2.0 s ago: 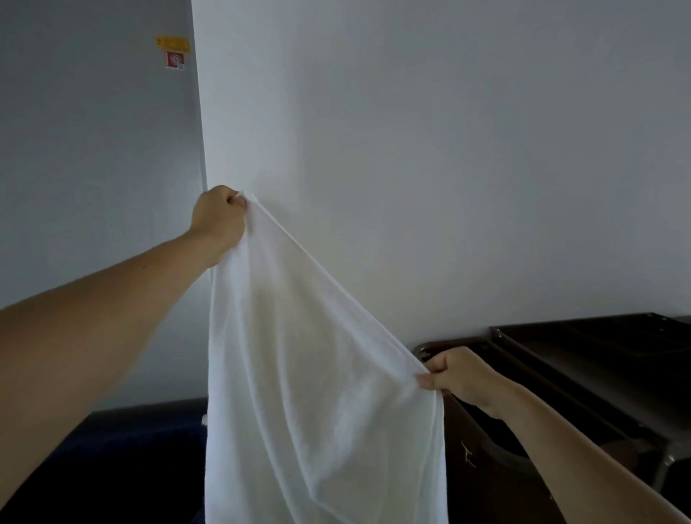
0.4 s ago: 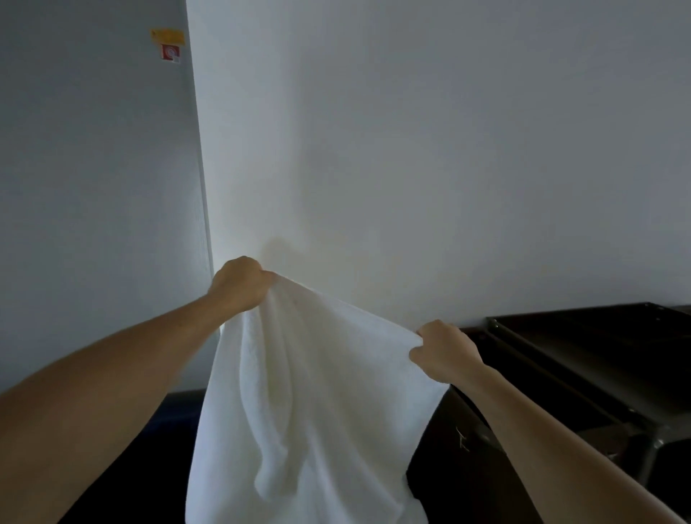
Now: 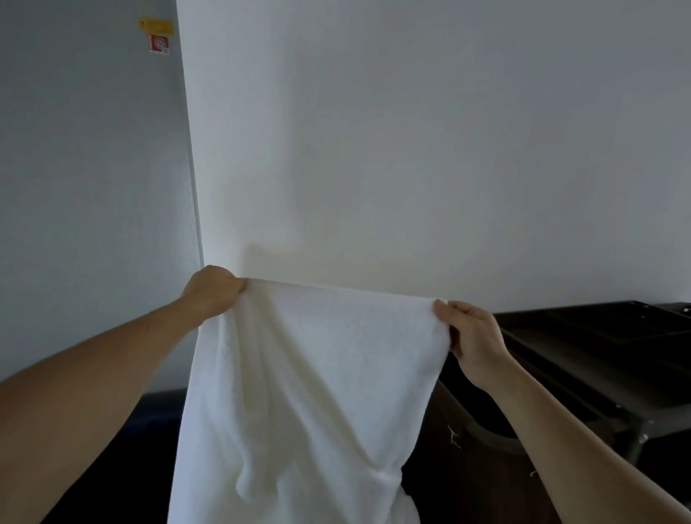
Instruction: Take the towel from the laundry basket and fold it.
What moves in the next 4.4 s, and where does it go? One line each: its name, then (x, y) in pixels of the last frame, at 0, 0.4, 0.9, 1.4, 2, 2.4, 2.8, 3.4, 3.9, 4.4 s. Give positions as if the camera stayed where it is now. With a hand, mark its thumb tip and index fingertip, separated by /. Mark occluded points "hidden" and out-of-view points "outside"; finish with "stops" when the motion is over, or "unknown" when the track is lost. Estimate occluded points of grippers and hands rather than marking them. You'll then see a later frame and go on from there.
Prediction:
white towel: (308, 405) (314, 435) (326, 440) (319, 443) (285, 401) (275, 391) (273, 299) (302, 273) (302, 288) (299, 292)
left hand: (240, 280)/(226, 299) (219, 299)/(209, 287) (334, 315)/(331, 324) (324, 325)/(318, 328) (259, 248)/(261, 241) (245, 236)/(250, 227) (150, 139)/(149, 133) (170, 129)/(170, 134) (169, 130)/(168, 132) (171, 107)/(168, 115)
right hand: (432, 308)/(430, 325) (429, 327)/(432, 333) (344, 327)/(345, 352) (354, 337)/(331, 337) (365, 389)/(364, 358) (355, 388)/(357, 377) (378, 205)/(385, 217) (419, 84)/(415, 88) (422, 117)/(419, 113) (413, 130)/(429, 121)

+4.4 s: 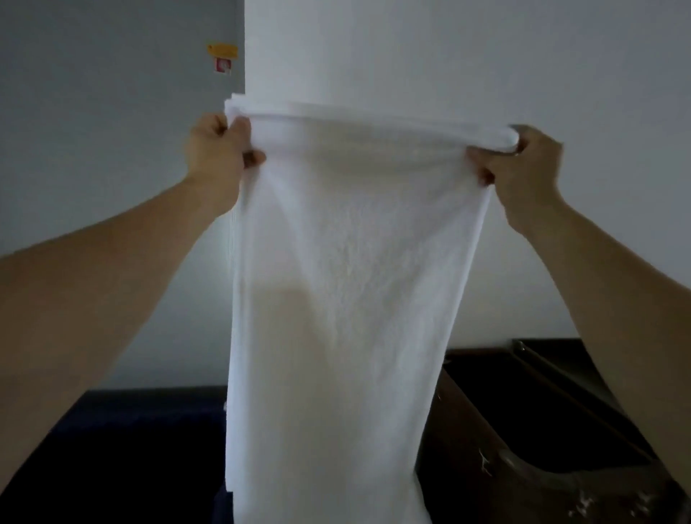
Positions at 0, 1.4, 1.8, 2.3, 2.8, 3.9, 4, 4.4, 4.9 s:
white towel: (345, 303) (363, 287) (359, 332) outside outside outside outside outside outside
left hand: (244, 127)/(241, 135) (255, 133)/(257, 137) (204, 207)/(194, 207) outside (239, 509)/(245, 509) (261, 470)/(260, 480) (264, 460)/(262, 469) (276, 520)/outside outside
right hand: (466, 154)/(484, 146) (473, 156)/(475, 156) (503, 220)/(506, 225) (523, 519)/outside (429, 481)/(431, 489) (399, 465)/(404, 463) (402, 455)/(407, 452) (393, 496)/(409, 473) outside

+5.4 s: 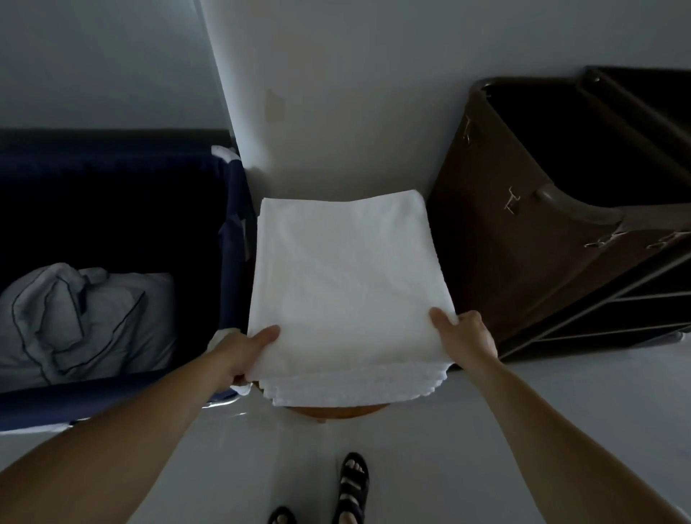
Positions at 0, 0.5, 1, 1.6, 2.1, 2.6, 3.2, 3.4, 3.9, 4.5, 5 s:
white towel: (345, 283) (347, 280) (346, 275) (355, 188) (355, 259) (352, 274) (354, 278) (354, 278) (354, 278) (355, 270) (354, 271)
stack of folded white towels: (351, 388) (351, 388) (351, 388) (351, 388) (351, 388) (351, 388) (351, 388) (351, 388) (351, 388) (357, 322) (357, 323)
left hand: (280, 326)/(265, 349) (285, 334)/(267, 343) (281, 304)/(271, 315) (261, 199)/(272, 197) (270, 292)/(253, 304) (276, 306)/(255, 315) (333, 308)/(317, 278) (325, 307)/(304, 275) (294, 315)/(292, 335) (296, 304)/(295, 322) (285, 312)/(288, 334)
right hand: (433, 309)/(455, 323) (414, 304)/(431, 316) (413, 296)/(426, 304) (443, 172)/(463, 165) (421, 259)/(438, 266) (424, 287)/(447, 286) (393, 302)/(421, 273) (405, 298)/(444, 277) (415, 312)/(422, 335) (421, 304)/(416, 325) (422, 307)/(417, 331)

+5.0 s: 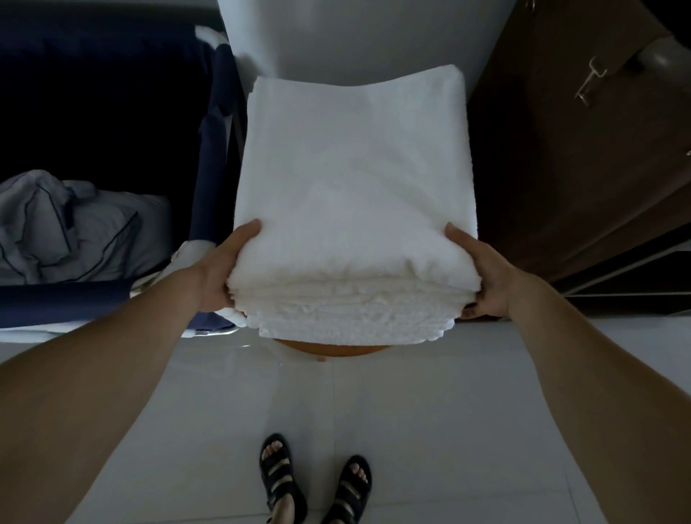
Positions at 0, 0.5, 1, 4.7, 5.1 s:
white towel: (356, 182) (360, 184) (355, 174) hidden (379, 252)
stack of folded white towels: (356, 248) (356, 245) (350, 234) hidden (357, 200)

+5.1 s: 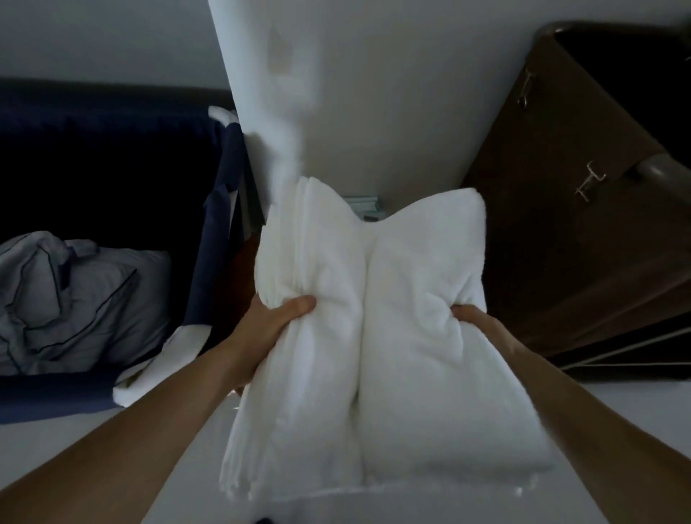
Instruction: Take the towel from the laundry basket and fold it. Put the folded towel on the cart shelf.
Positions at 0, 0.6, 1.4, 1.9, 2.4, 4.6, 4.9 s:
white towel: (383, 340) (367, 341) outside hidden outside outside outside
stack of folded white towels: (367, 346) (364, 351) outside outside outside outside outside
left hand: (320, 303)/(305, 281) (301, 293)/(300, 297) outside/(428, 353) outside outside outside outside

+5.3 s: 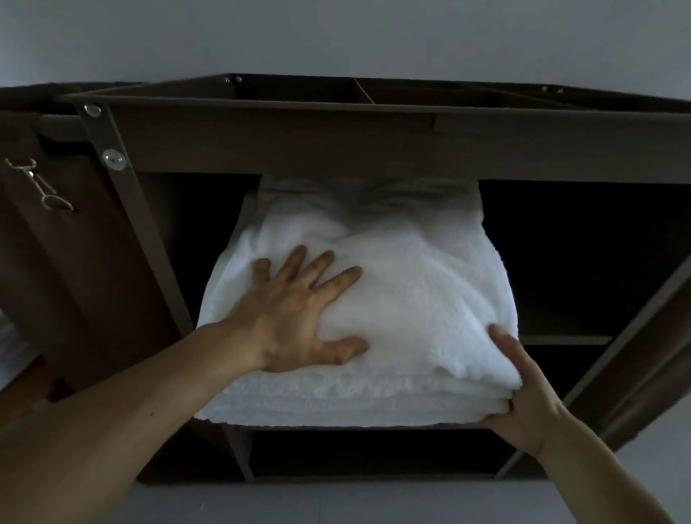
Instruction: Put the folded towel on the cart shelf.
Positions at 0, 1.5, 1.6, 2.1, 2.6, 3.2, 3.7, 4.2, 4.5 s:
white towel: (373, 286) (320, 220) (309, 221) (311, 221) (275, 208) (275, 208) hidden hidden hidden
stack of folded white towels: (362, 319) (313, 260) (306, 261) (303, 258) (283, 245) (283, 245) hidden hidden hidden
left hand: (362, 341)/(355, 261) (285, 308)/(302, 224) (273, 307)/(288, 225) (289, 304)/(277, 220) (225, 317)/(245, 234) outside outside outside outside
right hand: (484, 330)/(451, 338) (412, 225)/(395, 236) (402, 233)/(390, 236) (395, 219)/(387, 235) (355, 277)/(361, 227) outside outside outside outside/(11, 330)

